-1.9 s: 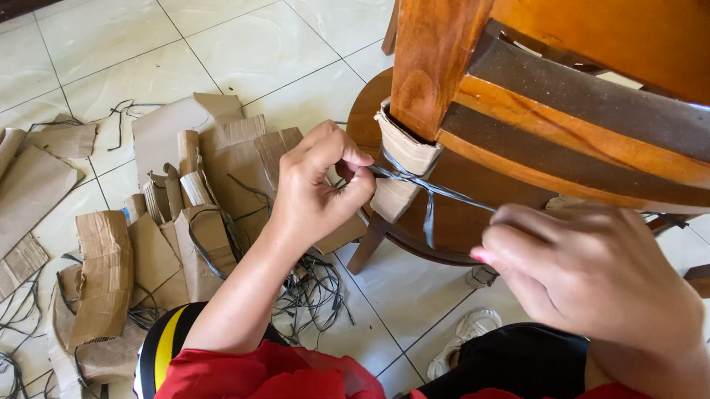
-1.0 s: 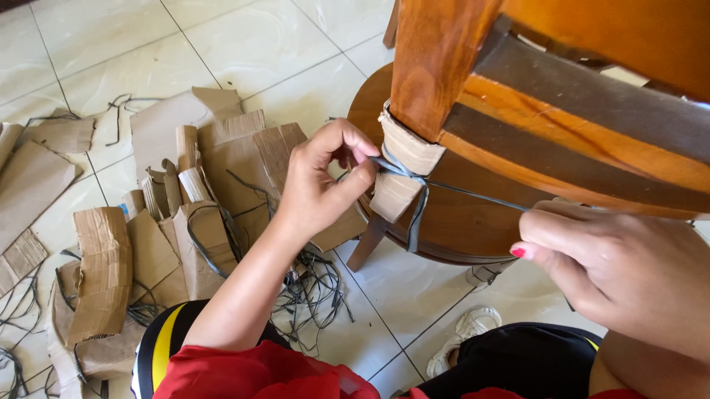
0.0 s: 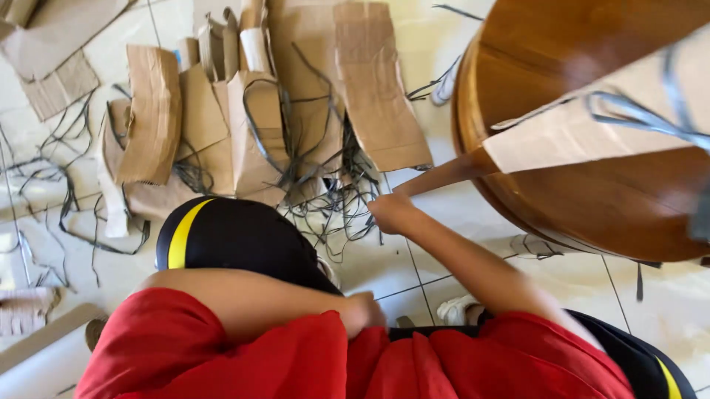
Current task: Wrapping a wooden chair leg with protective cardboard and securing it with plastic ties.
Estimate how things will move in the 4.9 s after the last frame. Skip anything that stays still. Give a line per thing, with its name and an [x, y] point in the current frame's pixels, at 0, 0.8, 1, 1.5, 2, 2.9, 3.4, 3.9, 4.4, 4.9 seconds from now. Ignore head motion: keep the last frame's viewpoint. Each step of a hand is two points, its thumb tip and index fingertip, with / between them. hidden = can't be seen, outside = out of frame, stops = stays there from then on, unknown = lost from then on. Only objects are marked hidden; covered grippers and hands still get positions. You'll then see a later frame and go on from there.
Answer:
gray plastic tie: hidden hidden hidden hidden [357, 188] [336, 144] [406, 180] [538, 173] [489, 188] [507, 183]
left hand: [370, 331]/[374, 326] [385, 336]/[385, 330] [394, 336]/[396, 324] [398, 328]/[395, 310] [378, 320]/[385, 304] [373, 280]/[377, 268] [411, 208]/[434, 151] [360, 57]/[362, 44] [550, 80]/[595, 31] [500, 66]/[513, 76]
right hand: [380, 215]/[383, 215] [334, 191]/[333, 175] [330, 177]/[317, 163] [358, 192]/[360, 190] [368, 192]/[363, 181] [350, 162]/[340, 157] [454, 224]/[434, 219] outside outside [691, 165]/[706, 145]

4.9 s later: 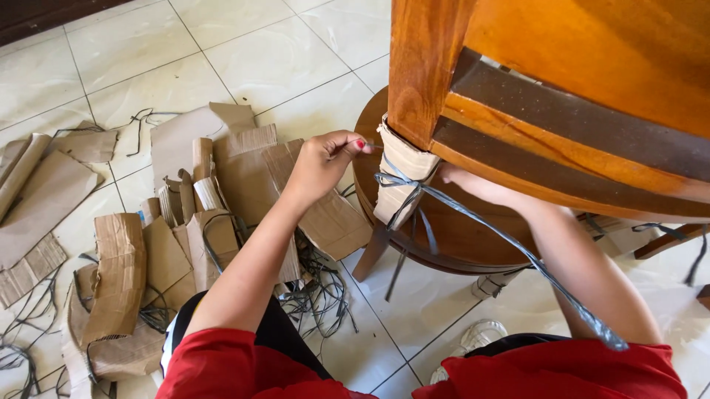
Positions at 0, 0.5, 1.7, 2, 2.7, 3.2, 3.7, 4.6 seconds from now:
gray plastic tie: [425, 219] [441, 188] [380, 220] [379, 214] [377, 232] [420, 219] [471, 211] [395, 146]
left hand: [361, 141]/[372, 146] [324, 189]/[342, 192] [382, 231]/[389, 219] [381, 224]/[382, 217] [376, 218]/[365, 202] [388, 255]/[400, 245] [377, 228]/[385, 223] [313, 255]/[322, 237]
right hand: [561, 174]/[567, 158] [477, 200]/[481, 191] [398, 240]/[410, 235] [409, 237]/[403, 226] [400, 249]/[392, 253] [444, 237]/[441, 236] [468, 182]/[472, 183] [412, 308]/[415, 297]

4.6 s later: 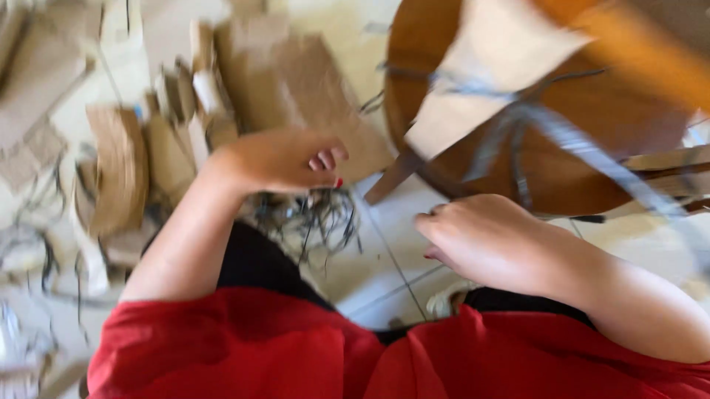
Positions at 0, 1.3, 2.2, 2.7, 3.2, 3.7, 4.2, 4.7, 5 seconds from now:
gray plastic tie: hidden [340, 223] [339, 218] [326, 172] [320, 124] [306, 86] [389, 112] [390, 81] [457, 148]
left hand: [330, 182]/[342, 162] [319, 187]/[316, 169] [317, 186]/[316, 168] [316, 178]/[316, 165] [318, 145]/[330, 141] [263, 36]/[273, 30] [275, 44]/[282, 30] [308, 58]/[317, 43] [405, 72]/outside
right hand: [437, 251]/[441, 239] [336, 231]/[336, 213] [337, 230]/[333, 217] [327, 186]/[326, 181] [333, 130]/[330, 111] [338, 144]/[325, 140] [511, 154]/[493, 150] [586, 42]/[560, 62] [490, 55]/[493, 72]

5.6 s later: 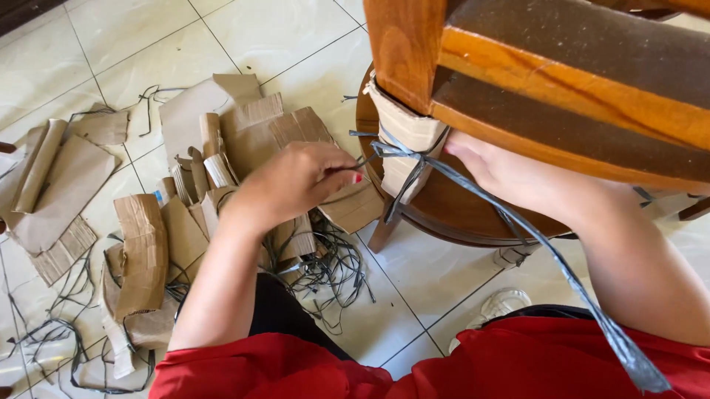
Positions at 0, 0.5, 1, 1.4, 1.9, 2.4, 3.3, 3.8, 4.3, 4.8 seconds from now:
gray plastic tie: [364, 164] [366, 178] [369, 195] [374, 182] [348, 207] [382, 192] [385, 208] [384, 211] [393, 180] [403, 175]
left hand: [353, 176]/[357, 173] [378, 222]/[402, 207] [373, 211]/[392, 192] [386, 209]/[394, 161] [383, 220]/[391, 201] [381, 253]/[397, 240] [344, 230]/[383, 219] [336, 208]/[366, 210] [306, 204]/[337, 209] [312, 153]/[328, 134]
right hand: [458, 138]/[471, 129] [448, 225]/[421, 206] [401, 223]/[373, 209] [431, 206]/[401, 188] [414, 199]/[411, 204] [432, 175]/[403, 179] [438, 212]/[436, 206] [412, 291]/[414, 296] [458, 183]/[466, 183] [438, 168]/[455, 167]

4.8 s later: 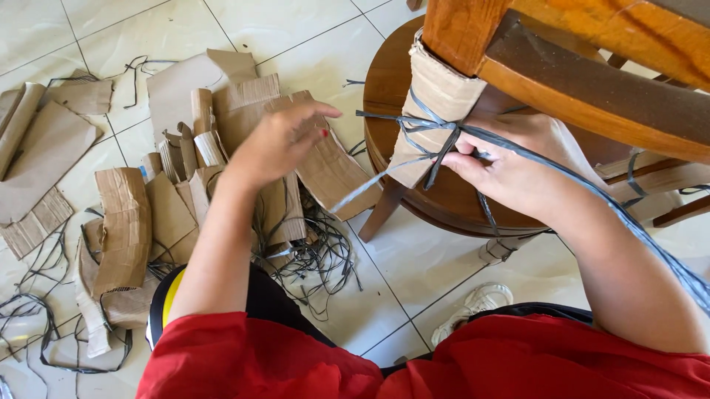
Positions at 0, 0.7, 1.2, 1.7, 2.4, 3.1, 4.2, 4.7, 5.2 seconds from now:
gray plastic tie: [416, 158] [417, 172] [411, 171] [428, 186] [422, 152] [413, 146] [412, 146] [415, 156] [408, 176]
left hand: [321, 133]/[340, 114] [401, 171]/[420, 160] [415, 176]/[422, 163] [417, 176]/[433, 163] [423, 175]/[424, 167] [413, 169]/[415, 143] [413, 165]/[390, 119] [395, 174]/[370, 141] [368, 184]/[382, 179]
right hand: [452, 154]/[469, 154] [448, 152]/[463, 153] [443, 184]/[455, 184] [375, 264]/[378, 263] [433, 173]/[436, 193] [433, 146]/[421, 151] [420, 176]/[425, 174] [442, 171]/[437, 159] [421, 230]/[431, 228]

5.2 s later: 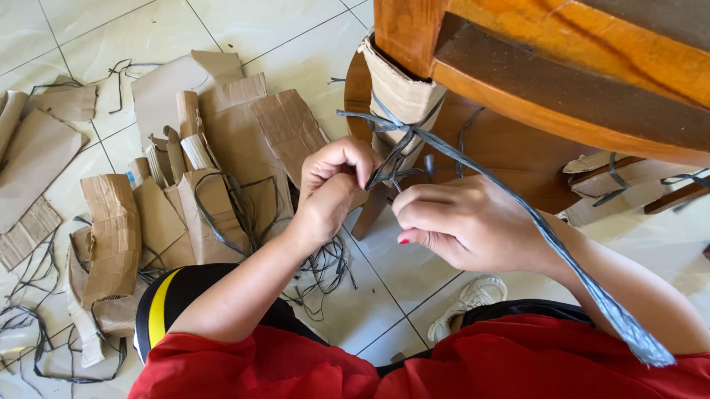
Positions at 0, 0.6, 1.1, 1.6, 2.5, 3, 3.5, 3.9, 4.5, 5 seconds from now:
gray plastic tie: [390, 176] [400, 158] [414, 143] stops
gray plastic tie: hidden hidden hidden hidden [316, 234] [328, 223] [343, 239] [216, 196] [146, 196] [405, 184]
left hand: [351, 185]/[364, 181] [347, 166]/[360, 189] [296, 135]/[312, 143] [272, 196]/[271, 182] [289, 207]/[290, 194] [293, 209]/[287, 198] [295, 209]/[290, 196] [291, 209]/[297, 193] [314, 188]/[319, 202] [318, 183]/[328, 175]
right hand: [406, 231]/[415, 229] [460, 168]/[465, 166] [486, 183]/[489, 183] [398, 258]/[402, 249] [359, 275]/[346, 270] [364, 230]/[360, 222] [372, 271]/[373, 271] [330, 208]/[328, 204] [324, 212]/[325, 206] [529, 167]/[498, 167]

